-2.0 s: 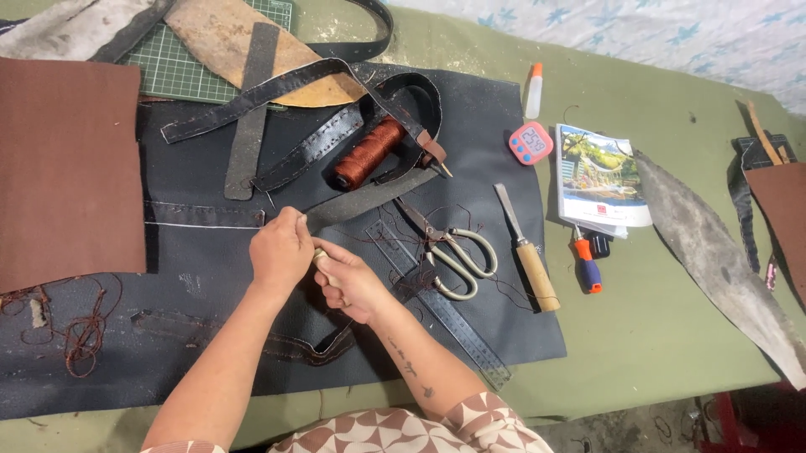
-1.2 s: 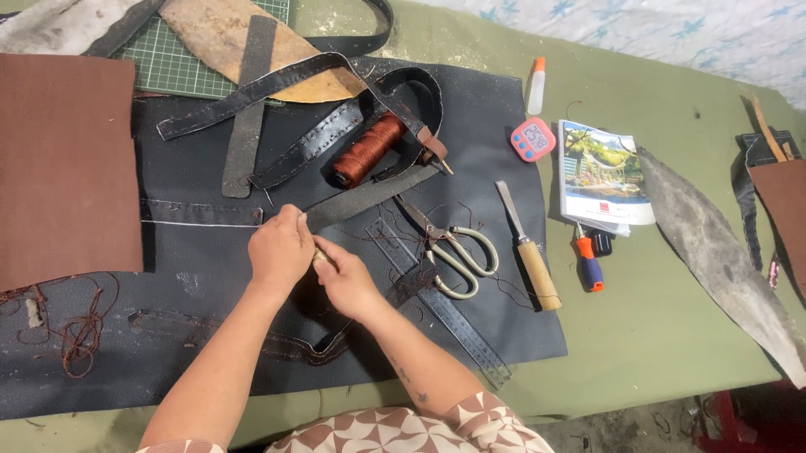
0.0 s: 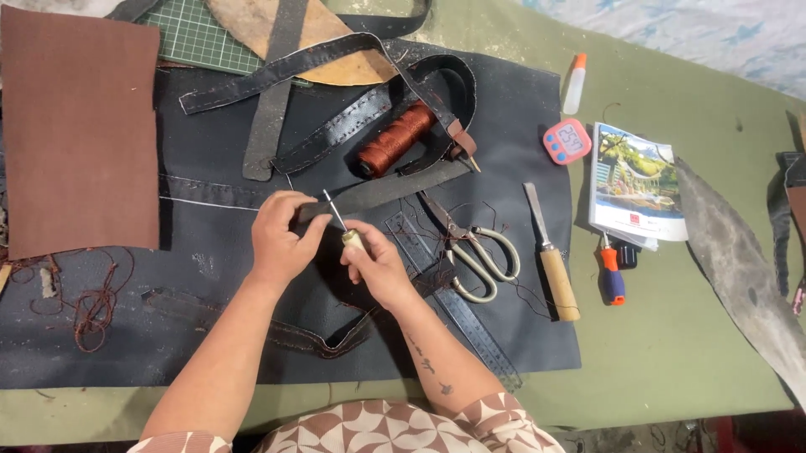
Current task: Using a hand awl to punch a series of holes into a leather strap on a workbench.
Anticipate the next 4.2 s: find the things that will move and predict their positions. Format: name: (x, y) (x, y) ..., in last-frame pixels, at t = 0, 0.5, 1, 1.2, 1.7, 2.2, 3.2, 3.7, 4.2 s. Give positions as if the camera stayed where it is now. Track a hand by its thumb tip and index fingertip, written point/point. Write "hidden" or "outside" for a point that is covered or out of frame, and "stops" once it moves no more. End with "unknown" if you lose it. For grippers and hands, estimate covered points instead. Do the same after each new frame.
wooden-handled hand awl: (349, 235) (344, 245) (341, 243) (339, 247) (338, 253) stops
short brown leather strap with gray backing: (384, 190) (386, 186) (384, 195) (379, 198) (372, 202) (373, 203) (366, 205) (372, 208) (376, 210)
long strand of brown thread: hidden hidden (337, 262) (315, 255) (293, 203) (339, 222) (307, 212) (277, 203) (347, 208)
left hand: (324, 210)/(313, 203) (320, 214)/(315, 218) (312, 195)/(333, 202) (312, 200)/(313, 194) (268, 72)/(282, 86) (329, 226)/(311, 218) unknown
right hand: (349, 246)/(345, 223) (340, 254)/(342, 235) (343, 251)/(338, 240) (341, 254)/(333, 244) (336, 259)/(330, 251) (334, 263)/(332, 250) (329, 268)/(326, 252) (333, 261)/(328, 244) (338, 261)/(330, 240)

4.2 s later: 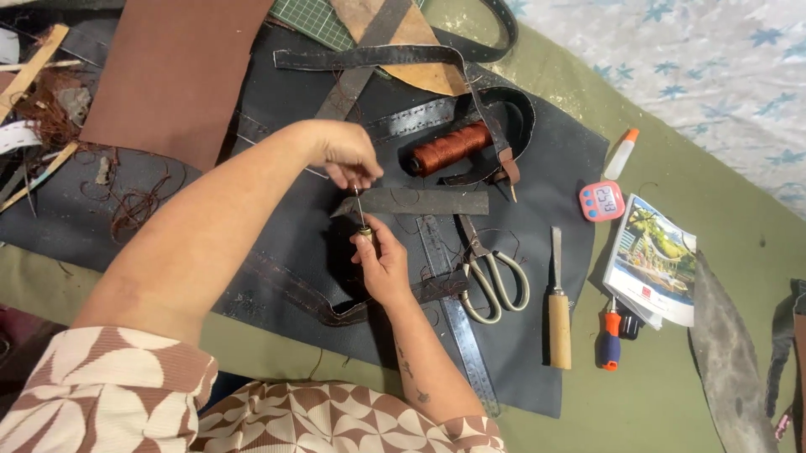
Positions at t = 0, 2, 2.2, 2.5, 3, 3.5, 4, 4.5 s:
long strand of brown thread: (385, 193) hidden (343, 153) (299, 95) (310, 101) (310, 96) stops
right hand: (364, 236)/(362, 216) (351, 241)/(350, 215) (347, 240)/(352, 213) (354, 236)/(362, 213) (361, 229)/(369, 208) (373, 233)/(361, 216) (366, 234)/(360, 216) (360, 233)/(351, 219)

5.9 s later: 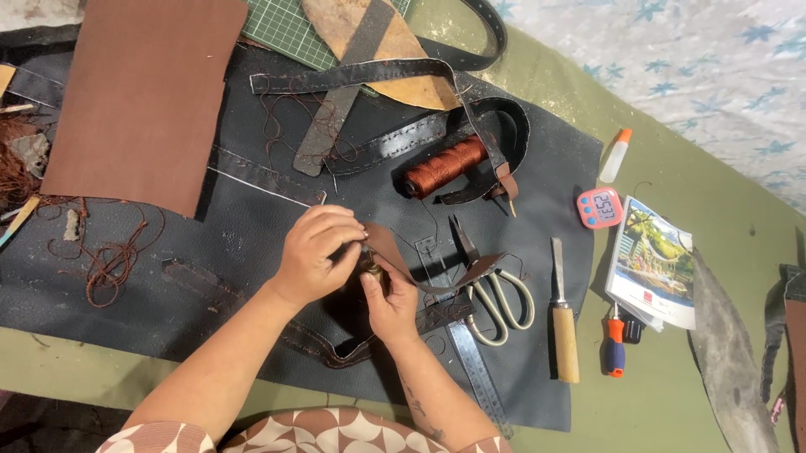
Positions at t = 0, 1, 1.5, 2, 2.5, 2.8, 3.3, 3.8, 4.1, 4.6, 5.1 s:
wooden-handled hand awl: (371, 268) (366, 270) (360, 271) (357, 268) (365, 269) (357, 269) (353, 269) (369, 262) (352, 266) (363, 272) (379, 274)
short brown leather strap with gray backing: (413, 279) (415, 283) (412, 286) (405, 276) (403, 273) (401, 275) (396, 272) (411, 255) (402, 258) (381, 221) (398, 215)
left hand: (360, 238)/(367, 235) (356, 233)/(362, 236) (351, 231)/(355, 237) (341, 221)/(345, 226) (354, 228)/(361, 229) (344, 222)/(354, 227) (337, 216)/(341, 218) (340, 216)/(342, 223) (327, 214)/(332, 216) (286, 192)/(295, 193) (316, 198)/(325, 198)
right hand: (366, 272)/(372, 256) (361, 278)/(363, 256) (356, 281)/(356, 258) (352, 280)/(359, 255) (366, 275)/(362, 262) (358, 276)/(352, 257) (357, 271)/(344, 257) (358, 267)/(366, 253) (356, 270)/(345, 259) (354, 280)/(359, 270) (361, 273)/(364, 260)

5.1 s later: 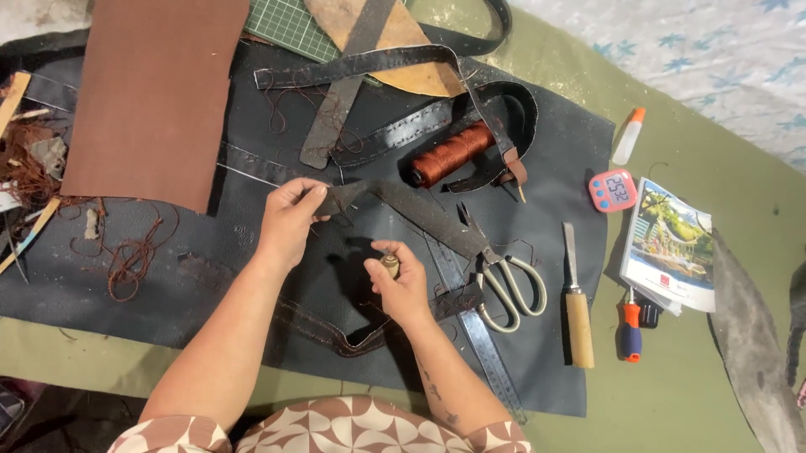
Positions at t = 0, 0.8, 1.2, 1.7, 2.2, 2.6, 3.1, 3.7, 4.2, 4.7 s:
wooden-handled hand awl: (389, 263) (398, 229) (486, 330) (767, 427) (739, 418) (716, 383) (653, 371) (664, 382) (638, 369) (560, 345)
short brown leather strap with gray backing: (405, 203) (424, 209) (396, 195) (386, 189) (379, 181) (381, 182) (395, 190) (375, 208) (289, 172) (322, 249)
long strand of brown thread: (310, 128) (345, 204) (389, 249) (473, 255) (495, 270) (593, 347) (597, 349) (609, 352) (589, 337) (601, 343)
left hand: (324, 189)/(333, 189) (335, 195)/(339, 195) (314, 185)/(319, 185) (309, 181)/(311, 186) (298, 179)/(305, 182) (275, 167)/(306, 177) (329, 199)/(345, 200) (313, 203)/(323, 204) (285, 182)/(287, 192) (348, 261)/(353, 263)
right hand: (371, 262)/(374, 249) (377, 217)/(381, 219) (474, 331)/(463, 324) outside (697, 402)/(712, 409) (674, 367)/(707, 359) (618, 362)/(629, 351) (632, 364)/(652, 343) (607, 352)/(626, 335) (524, 330)/(541, 309)

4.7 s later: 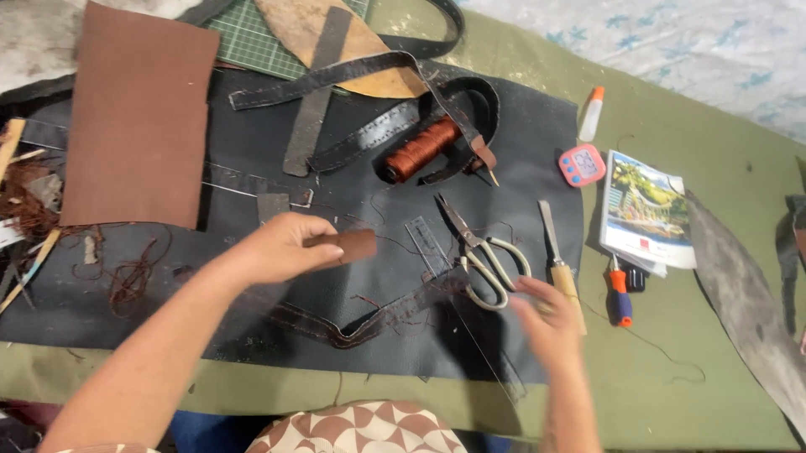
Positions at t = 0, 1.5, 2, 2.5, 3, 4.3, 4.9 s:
wooden-handled hand awl: (544, 308) (416, 256) (506, 269) (387, 260) (379, 258) stops
short brown leather strap with gray backing: (306, 240) (296, 245) (304, 248) (280, 229) stops
left hand: (331, 249)/(337, 251) (377, 253)/(382, 251) (375, 255)/(380, 248) (355, 227)/(356, 215) (356, 221)/(358, 217) stops
right hand: (509, 299)/(523, 278) (386, 250)/(390, 246) (538, 241)/(511, 237) (378, 273)/(382, 234) (383, 265)/(379, 240) (382, 262)/(376, 240) (377, 261)/(373, 241)

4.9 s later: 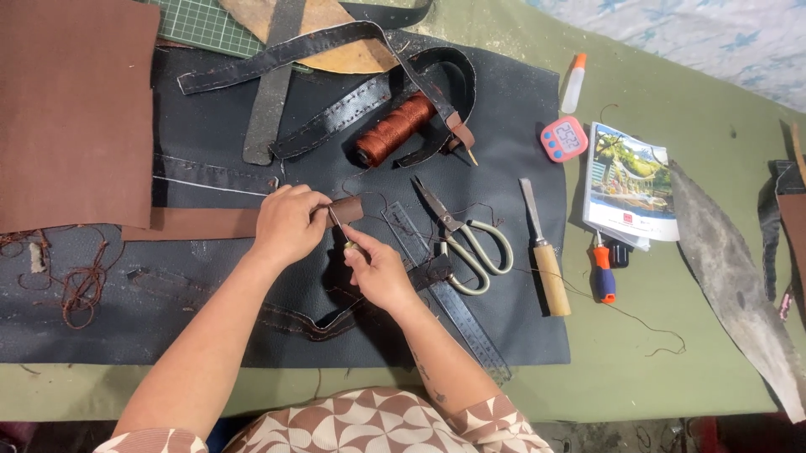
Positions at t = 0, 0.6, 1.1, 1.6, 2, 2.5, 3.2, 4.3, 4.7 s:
wooden-handled hand awl: (349, 245) (347, 241) (345, 238) (345, 238) (347, 246) (339, 231) (339, 224) (329, 218) (337, 225)
short brown leather strap with gray backing: (242, 223) (240, 224) (240, 224) (240, 224) (237, 223) (224, 225) (238, 227) stops
left hand: (321, 210)/(327, 206) (318, 209)/(324, 204) (318, 209)/(322, 204) (315, 207)/(319, 203) (314, 204)/(317, 198) (302, 195)/(310, 187) (319, 189)/(316, 190) (314, 187)/(310, 193) (319, 183)/(317, 182)
right hand: (350, 251)/(345, 230) (344, 247)/(342, 227) (342, 248)/(339, 225) (340, 247)/(337, 224) (350, 236)/(336, 219) (343, 245)/(345, 214) (341, 231)/(336, 209) (334, 236)/(326, 211) (338, 225)/(331, 207)

